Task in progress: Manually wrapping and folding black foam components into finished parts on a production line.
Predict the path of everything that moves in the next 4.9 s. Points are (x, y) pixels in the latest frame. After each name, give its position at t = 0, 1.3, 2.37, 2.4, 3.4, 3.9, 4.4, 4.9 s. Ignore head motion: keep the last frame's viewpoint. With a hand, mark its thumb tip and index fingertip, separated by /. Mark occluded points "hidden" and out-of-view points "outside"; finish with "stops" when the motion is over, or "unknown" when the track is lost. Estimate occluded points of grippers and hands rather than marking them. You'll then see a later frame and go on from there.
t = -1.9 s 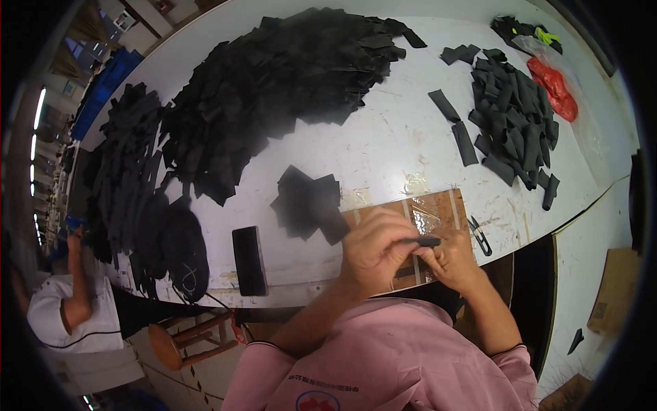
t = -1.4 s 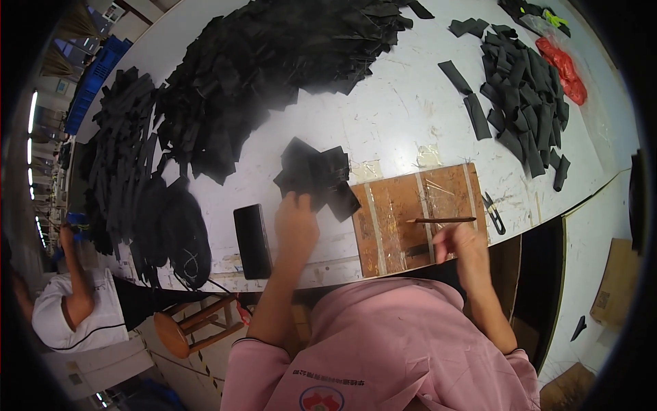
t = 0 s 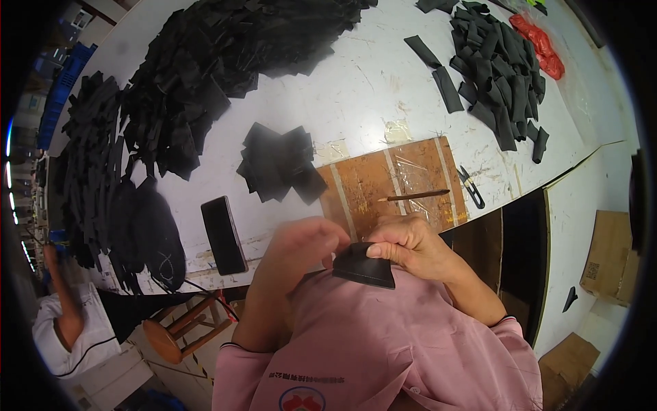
black foam sleeve: (363, 267) (324, 219) (375, 243) (382, 246) (397, 193) (394, 195) (415, 196) (396, 197)
left hand: (333, 241)/(343, 243) (334, 232)/(324, 213) (356, 238)/(353, 227) (361, 239)/(360, 228) (385, 191)/(387, 173) (394, 192)/(393, 184) (426, 203)/(431, 191) (386, 188)/(392, 183)
right hand: (369, 255)/(372, 254) (348, 229)/(348, 234) (392, 240)/(395, 239) (398, 240)/(401, 239) (408, 179)/(403, 194) (400, 212)/(414, 201) (396, 207)/(395, 199) (390, 210)/(407, 205)

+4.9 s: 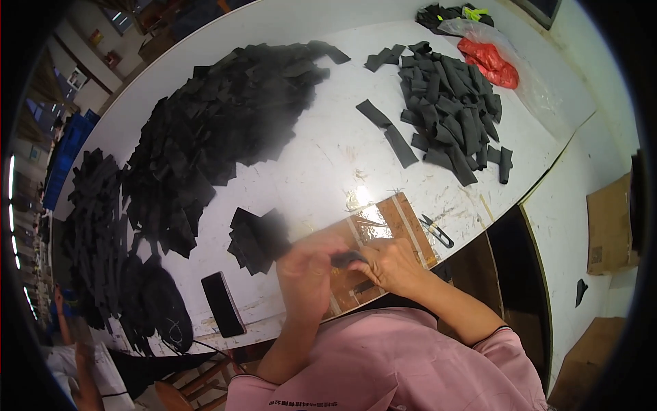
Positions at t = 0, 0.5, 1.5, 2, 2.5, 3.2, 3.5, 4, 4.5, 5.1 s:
black foam sleeve: hidden (246, 222) (333, 306) (342, 315) (323, 286) (298, 266) (306, 274) (333, 309) (348, 256) (361, 258)
left hand: (325, 257)/(333, 251) (239, 222)/(224, 217) (305, 300)/(302, 296) (323, 302)/(327, 299) (308, 303)/(308, 299) (300, 295)/(292, 282) (292, 293)/(286, 275) (319, 310)/(325, 297) (320, 253)/(342, 237) (362, 263)/(363, 251)
right hand: (351, 268)/(367, 261) (409, 202)/(393, 229) (338, 301)/(341, 300) (347, 301)/(351, 300) (330, 301)/(336, 285) (313, 286)/(313, 288) (312, 284)/(316, 289) (340, 301)/(342, 299) (369, 242)/(374, 253) (361, 249)/(366, 244)

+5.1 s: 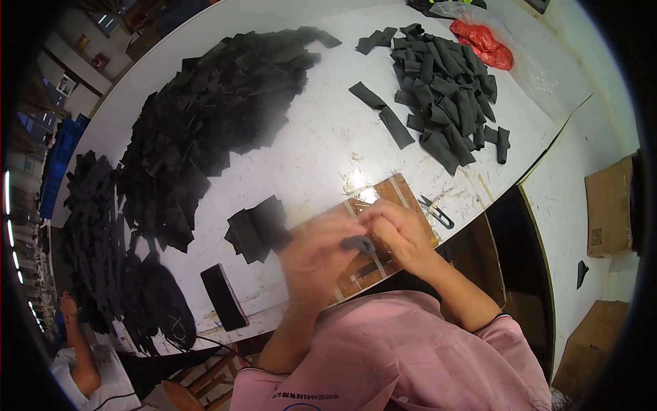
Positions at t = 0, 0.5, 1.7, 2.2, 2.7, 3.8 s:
black foam sleeve: (358, 245) (360, 247) (336, 243) (351, 222) hidden hidden
left hand: (360, 250)/(360, 236) (375, 249)/(372, 238) (301, 244)/(310, 237) (296, 230)/(299, 224) (240, 226)/(232, 226) (252, 247)/(249, 246)
right hand: (358, 235)/(362, 229) (362, 247)/(371, 241) (351, 254)/(371, 246) (366, 239)/(376, 237) (349, 266)/(353, 282) (319, 287)/(333, 290)

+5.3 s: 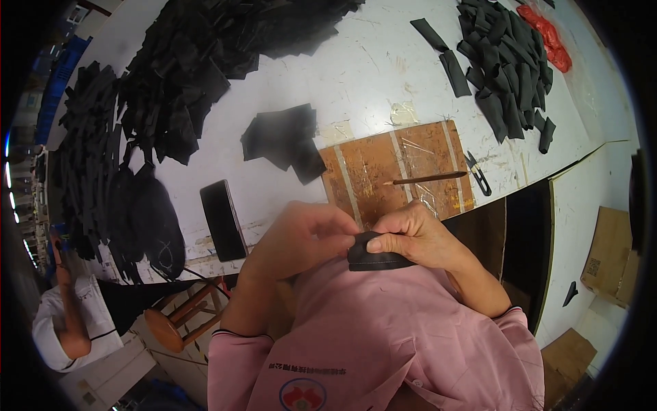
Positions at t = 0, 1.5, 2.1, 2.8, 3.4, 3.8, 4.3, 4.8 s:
black foam sleeve: (376, 255) (343, 188) (367, 269) (447, 243) (431, 194) (431, 187) (404, 175) (435, 186)
left hand: (348, 243)/(353, 234) (343, 225)/(336, 194) (374, 279)/(389, 238) (442, 212)/(461, 169) (421, 188)/(413, 156) (416, 175)/(423, 152) (427, 177)/(428, 169) (436, 184)/(439, 169)
right hand: (370, 246)/(377, 254) (362, 214)/(364, 212) (379, 235)/(383, 240) (479, 178)/(469, 195) (424, 163)/(421, 177) (421, 170)/(417, 172) (412, 193)/(422, 182) (412, 191)/(419, 188)

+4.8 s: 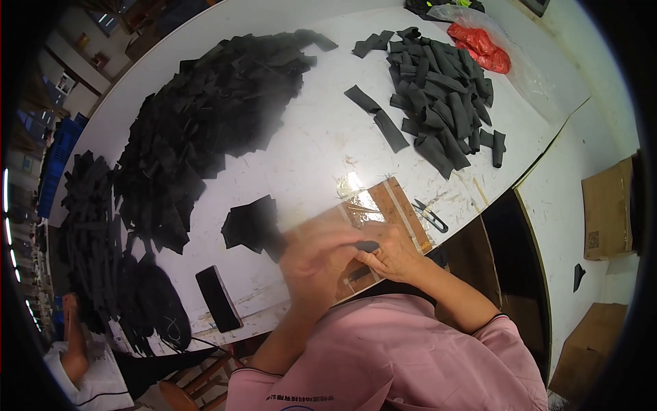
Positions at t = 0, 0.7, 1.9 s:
black foam sleeve: hidden (267, 236) (251, 237)
left hand: (351, 250)/(351, 237) (263, 239)/(254, 230) (245, 243)/(244, 240)
right hand: (353, 254)/(361, 249) (415, 174)/(391, 199) (311, 281)/(326, 292)

